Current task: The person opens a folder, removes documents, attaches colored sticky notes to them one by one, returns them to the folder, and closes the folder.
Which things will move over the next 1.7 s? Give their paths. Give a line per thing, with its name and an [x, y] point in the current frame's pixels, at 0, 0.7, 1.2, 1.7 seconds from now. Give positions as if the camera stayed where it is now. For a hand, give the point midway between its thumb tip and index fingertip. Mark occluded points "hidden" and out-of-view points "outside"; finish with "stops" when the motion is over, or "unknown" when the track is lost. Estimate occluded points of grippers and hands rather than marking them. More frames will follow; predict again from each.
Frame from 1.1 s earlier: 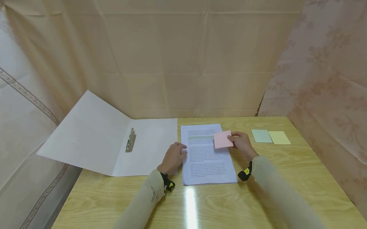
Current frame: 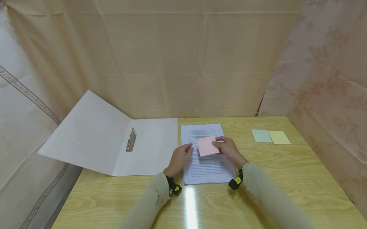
pink sticky note pad: [208, 146] [203, 150] stops
right hand: [214, 141] [209, 145] [208, 145] [205, 146]

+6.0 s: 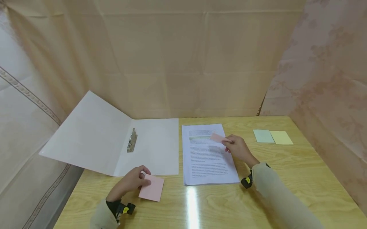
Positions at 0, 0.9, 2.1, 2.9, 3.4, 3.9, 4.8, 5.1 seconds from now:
single pink sticky note: hidden [218, 140] [209, 145] [200, 147] [200, 151] [197, 157] [197, 161] [196, 160]

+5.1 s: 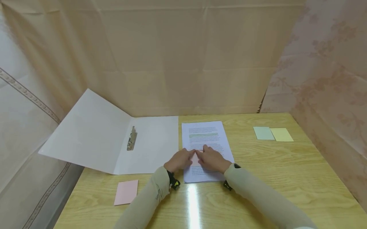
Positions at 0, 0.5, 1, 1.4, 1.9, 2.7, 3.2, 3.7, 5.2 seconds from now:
left hand: [195, 156] [193, 157] [192, 157] [191, 157] [186, 154] stops
right hand: [198, 156] [202, 155] [203, 156] [205, 157] [209, 154] [225, 139] [237, 131] [250, 132] [260, 138]

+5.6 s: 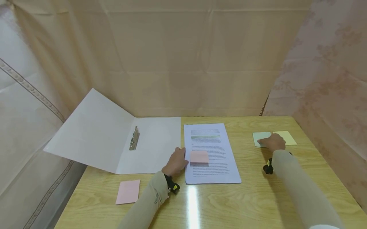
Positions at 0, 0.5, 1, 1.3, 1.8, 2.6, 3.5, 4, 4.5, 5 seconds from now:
green sticky note pad: [263, 139] [262, 138] [255, 135] [249, 135] [241, 136] [230, 138] [215, 138] [208, 143] [205, 148] [204, 148]
left hand: [187, 155] [187, 154] [188, 155] [188, 155] [189, 155] [189, 155] [198, 147] [201, 144] stops
right hand: [264, 142] [270, 136] [263, 133] [256, 133] [248, 134] [237, 135] [223, 136] [216, 141] [207, 144] [204, 148]

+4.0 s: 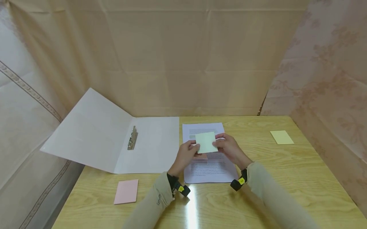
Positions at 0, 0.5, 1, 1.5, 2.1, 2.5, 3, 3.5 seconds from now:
green sticky note pad: [206, 142] [203, 147] [202, 148] [201, 147] [203, 152] [202, 156] [204, 157] [192, 158]
single green sticky note: hidden hidden hidden hidden [203, 145] [202, 146] [205, 143] [228, 127]
left hand: [199, 143] [198, 142] [198, 142] [197, 142] [200, 143] [200, 148] [201, 151] [190, 154]
right hand: [214, 141] [205, 144] [202, 148] [201, 148] [206, 145] [205, 147] [211, 145] [229, 132]

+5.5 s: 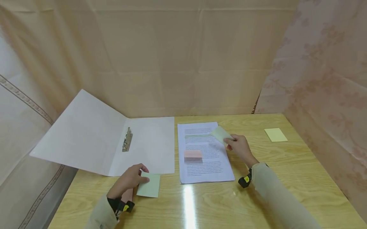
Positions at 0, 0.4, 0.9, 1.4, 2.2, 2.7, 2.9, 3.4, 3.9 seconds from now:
green sticky note pad: [149, 185] [143, 188] [138, 192] [143, 191] [142, 195] stops
single green sticky note: [221, 135] [221, 135] [218, 137] [217, 137] [214, 136] [212, 136] [211, 136] [207, 136] [206, 138]
left hand: [148, 176] [142, 181] [137, 186] [141, 184] [157, 160] [172, 149] [178, 147] [189, 143] [200, 139]
right hand: [225, 140] [224, 141] [222, 142] [222, 141] [221, 139] [219, 138] [218, 138] [215, 138] [213, 140]

